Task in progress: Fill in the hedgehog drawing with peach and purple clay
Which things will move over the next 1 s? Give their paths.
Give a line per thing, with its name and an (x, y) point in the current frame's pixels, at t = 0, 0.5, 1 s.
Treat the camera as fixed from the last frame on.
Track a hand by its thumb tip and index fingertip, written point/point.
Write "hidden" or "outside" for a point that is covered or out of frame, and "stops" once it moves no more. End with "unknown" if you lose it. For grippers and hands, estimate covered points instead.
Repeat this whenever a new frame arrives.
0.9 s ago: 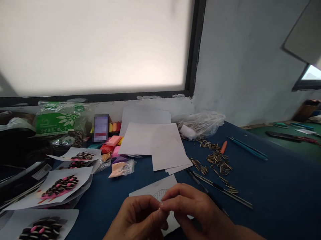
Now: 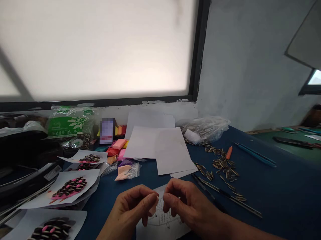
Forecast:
small piece of peach clay: (154, 205) (158, 216) (162, 216)
left hand: (160, 192)/(157, 205) (164, 202)/(161, 211) (168, 202)/(163, 216)
right hand: (160, 192)/(163, 205) (156, 207)/(162, 218) (162, 202)/(162, 212)

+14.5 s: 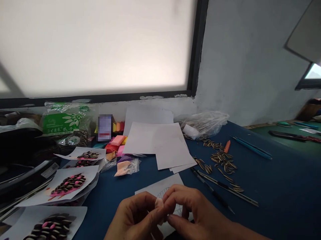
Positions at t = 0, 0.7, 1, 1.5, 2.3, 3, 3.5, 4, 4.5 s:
small piece of peach clay: (159, 203) (150, 195) (155, 203) (155, 207) (152, 213) stops
left hand: (173, 202)/(165, 215) (160, 192)/(151, 195) (163, 198)/(158, 198) (159, 205)/(152, 209) (152, 205)/(149, 213) (151, 203)/(151, 210) (150, 207)/(151, 217) (150, 208)/(151, 222) (148, 210)/(149, 220)
right hand: (166, 216)/(160, 219) (173, 203)/(165, 205) (171, 203)/(165, 207) (159, 204)/(160, 212) (174, 210)/(156, 212) (176, 209)/(161, 211) (163, 213)/(155, 210) (164, 212)/(155, 208) (162, 215)/(155, 212)

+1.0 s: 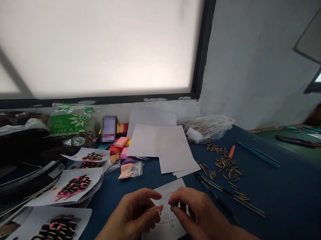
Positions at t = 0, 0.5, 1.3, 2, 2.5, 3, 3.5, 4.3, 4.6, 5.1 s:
small piece of peach clay: (159, 209) (159, 213) (156, 219) (157, 217) (155, 221) (155, 221) (156, 219) (157, 216) stops
left hand: (167, 205)/(162, 203) (163, 211)/(156, 215) (155, 211)/(152, 219) (154, 208)/(155, 215) (154, 213)/(154, 222) (153, 213)/(154, 228) (152, 215)/(152, 226) (148, 218)/(149, 226) (147, 207)/(150, 211) (150, 187)/(152, 194)
right hand: (175, 209)/(169, 214) (163, 210)/(164, 218) (178, 216)/(160, 218) (180, 216)/(165, 217) (167, 219)/(158, 216) (167, 218)/(159, 214) (166, 221)/(158, 218) (163, 217)/(155, 216) stops

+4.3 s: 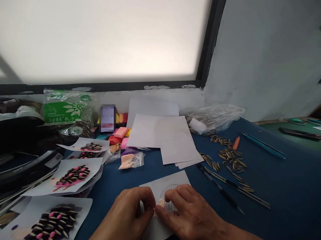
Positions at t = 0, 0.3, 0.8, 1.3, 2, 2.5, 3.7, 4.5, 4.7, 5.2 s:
left hand: (150, 207)/(151, 215) (149, 197)/(153, 200) (153, 179)/(154, 185) (149, 205)/(154, 206) (146, 208)/(150, 191) (141, 191)/(144, 189) (148, 234)/(154, 194) (146, 236)/(155, 204) (146, 234)/(155, 204) (146, 232)/(156, 205)
right hand: (166, 208)/(157, 206) (166, 207)/(158, 206) (165, 208)/(158, 205) (166, 216)/(158, 204) (173, 207)/(171, 210) (180, 208)/(178, 209) (172, 217)/(162, 212) (165, 216)/(157, 207) (166, 218)/(157, 208) (160, 219)/(149, 204)

